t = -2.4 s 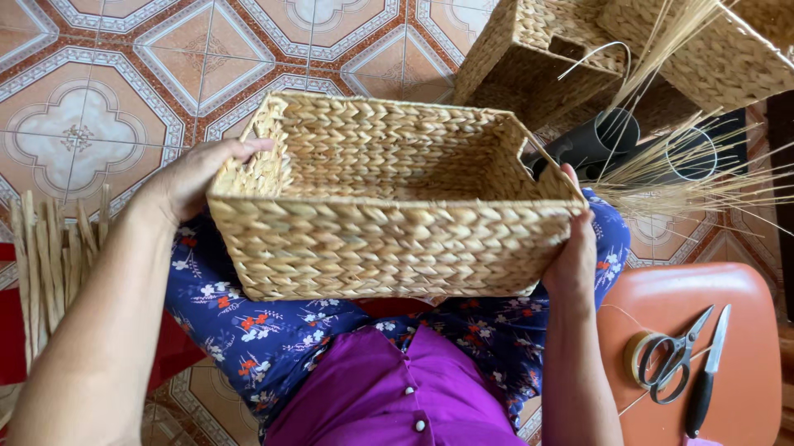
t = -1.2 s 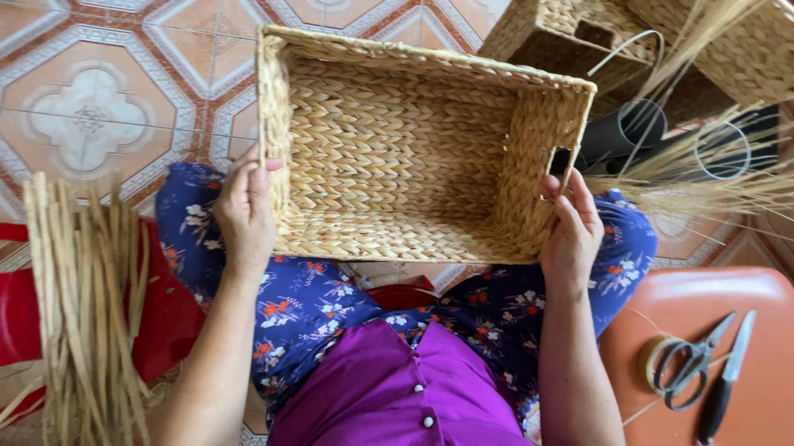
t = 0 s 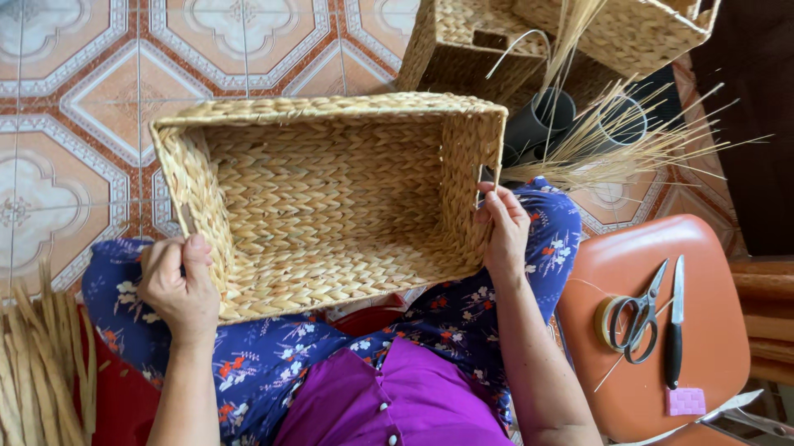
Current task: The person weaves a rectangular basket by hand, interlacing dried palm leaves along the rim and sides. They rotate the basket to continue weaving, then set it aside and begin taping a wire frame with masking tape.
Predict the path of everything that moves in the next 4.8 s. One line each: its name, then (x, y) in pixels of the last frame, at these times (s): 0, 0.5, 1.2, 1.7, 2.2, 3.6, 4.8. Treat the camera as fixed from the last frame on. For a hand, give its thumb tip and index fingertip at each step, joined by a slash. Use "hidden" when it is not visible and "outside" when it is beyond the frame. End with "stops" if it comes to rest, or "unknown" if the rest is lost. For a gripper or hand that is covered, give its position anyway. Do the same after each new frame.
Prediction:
rectangular woven basket: (333, 204) (330, 204) (352, 197) (351, 205) (355, 202) outside (144, 205)
left hand: (197, 232)/(205, 256) (194, 236)/(196, 220) (205, 233)/(207, 219) (206, 230)/(216, 229) (206, 229)/(215, 230) (214, 119)/(211, 104) (318, 150)/(319, 146)
right hand: (490, 194)/(482, 185) (483, 197)/(478, 185) (488, 200)/(483, 186) (486, 198)/(480, 193) (489, 198)/(482, 193) outside (378, 122)/(369, 108)

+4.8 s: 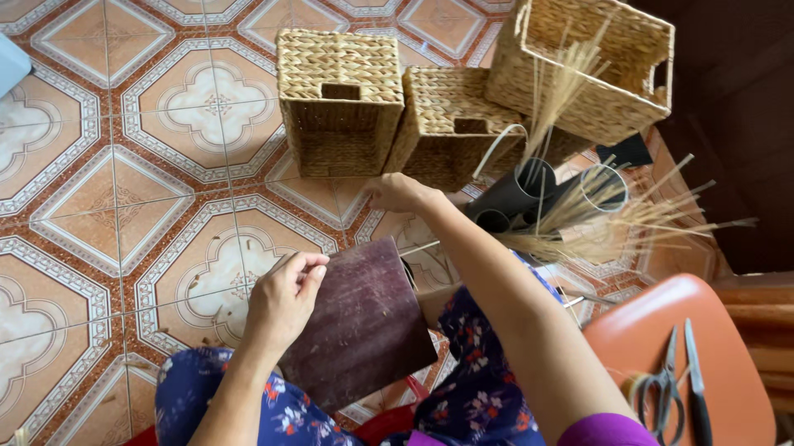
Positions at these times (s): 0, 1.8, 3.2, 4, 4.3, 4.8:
left hand: (322, 269)/(322, 262) outside outside outside outside/(263, 397) (414, 212)/(410, 221)
right hand: (372, 205)/(361, 191) (447, 230)/(444, 206) (475, 227)/(467, 217) (520, 303)/(522, 259) (557, 328)/(618, 251) (549, 279)/(567, 254)

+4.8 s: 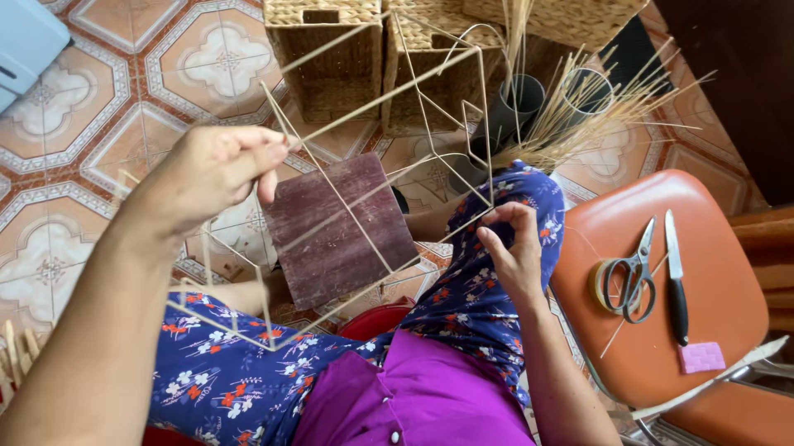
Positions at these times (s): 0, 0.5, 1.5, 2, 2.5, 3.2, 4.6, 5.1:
cream wire basket frame: (323, 192) (316, 178) (308, 216) (307, 211) (314, 209) (315, 217) stops
black-handled scissors: (635, 270) (635, 270) (635, 270) (635, 270) (694, 327) (690, 341) stops
yellow tape roll: (613, 285) (613, 285) (613, 285) (613, 285) (613, 285) (589, 267) (443, 290) (444, 280)
left hand: (283, 152)/(296, 165) (280, 159)/(302, 157) (312, 256)/(312, 233) (317, 303)/(318, 295) (301, 294)/(305, 278) (306, 312)/(302, 285) (292, 319)/(303, 333) (67, 405)/outside
right hand: (481, 232)/(499, 206) (463, 199)/(475, 179) (465, 253)/(468, 226) (618, 306)/(666, 295) (677, 345)/(714, 334) (579, 303)/(585, 293) (477, 333)/(465, 322) (483, 287)/(453, 271)

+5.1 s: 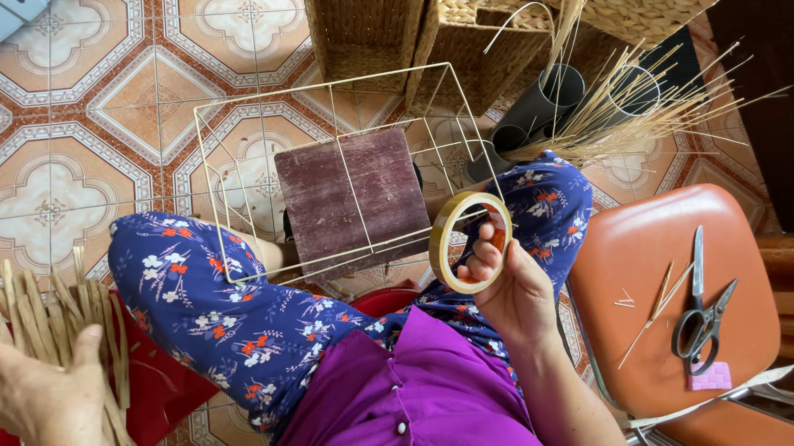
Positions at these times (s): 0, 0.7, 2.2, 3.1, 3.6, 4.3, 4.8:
yellow tape roll: (471, 242) (396, 266) (344, 237) (375, 250) (388, 248) (389, 274) (391, 284)
left hand: (86, 337)/outside (346, 274)/(382, 258) (291, 239)/(331, 226) (337, 242)/(374, 239) (347, 251)/(373, 246) (349, 271)/(374, 257) (356, 282)/(372, 253)
right hand: (519, 243)/(488, 228) (447, 278)/(422, 257) (474, 257)/(473, 245) (380, 306)/(379, 288) (415, 268)/(407, 256) (432, 297)/(408, 300) (440, 296)/(430, 312)

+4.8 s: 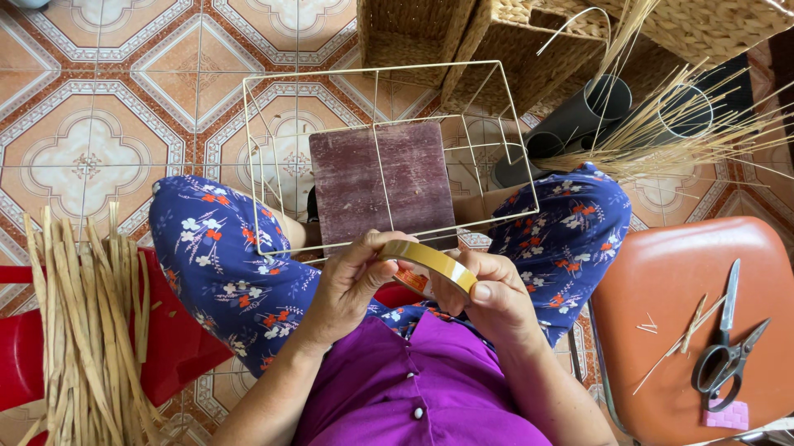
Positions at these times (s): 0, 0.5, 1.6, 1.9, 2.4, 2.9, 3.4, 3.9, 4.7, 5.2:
yellow tape roll: (426, 271) (416, 276) (419, 292) (423, 284) (423, 291) (460, 289) (458, 285) (424, 283) (378, 282) (396, 253)
left hand: (392, 265)/(409, 240) (380, 276)/(397, 266) (400, 293)/(417, 287) (400, 282)/(422, 280) (409, 292)/(429, 288) (413, 309)/(445, 310) (422, 300)/(443, 314) (367, 258)/(397, 266) (323, 249)/(339, 287) (351, 261)/(392, 242)
right hand: (477, 288)/(462, 303) (462, 291)/(445, 296) (473, 286)/(450, 315) (467, 279)/(451, 308) (466, 279)/(457, 315) (505, 238)/(502, 285) (501, 238)/(494, 290) (485, 255)/(447, 283) (443, 231)/(447, 228) (450, 238)/(451, 230)

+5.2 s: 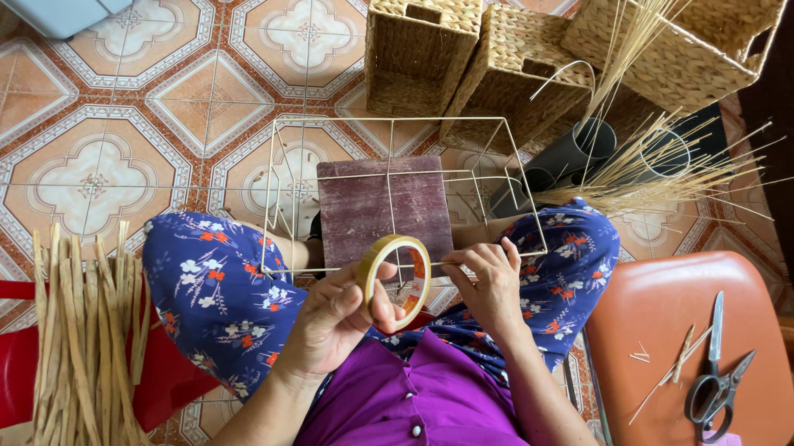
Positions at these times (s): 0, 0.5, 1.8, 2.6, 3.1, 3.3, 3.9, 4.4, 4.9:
yellow tape roll: (395, 282) (439, 295) (440, 272) (442, 315) (441, 318) (440, 319) (437, 322) (428, 277) (424, 280)
left hand: (351, 290)/(391, 271) (404, 276)/(441, 301) (401, 275)/(416, 281) (428, 305)/(426, 334) (414, 312)/(426, 334) (436, 317)/(429, 341) (427, 310)/(426, 332) (377, 248)/(405, 277) (381, 250)/(401, 259)
right hand: (447, 265)/(449, 258) (460, 280)/(452, 252) (479, 269)/(454, 264) (456, 293)/(455, 318) (478, 311)/(461, 325) (447, 313)/(448, 330) (461, 321)/(444, 331) (486, 287)/(455, 285) (465, 302)/(445, 299)

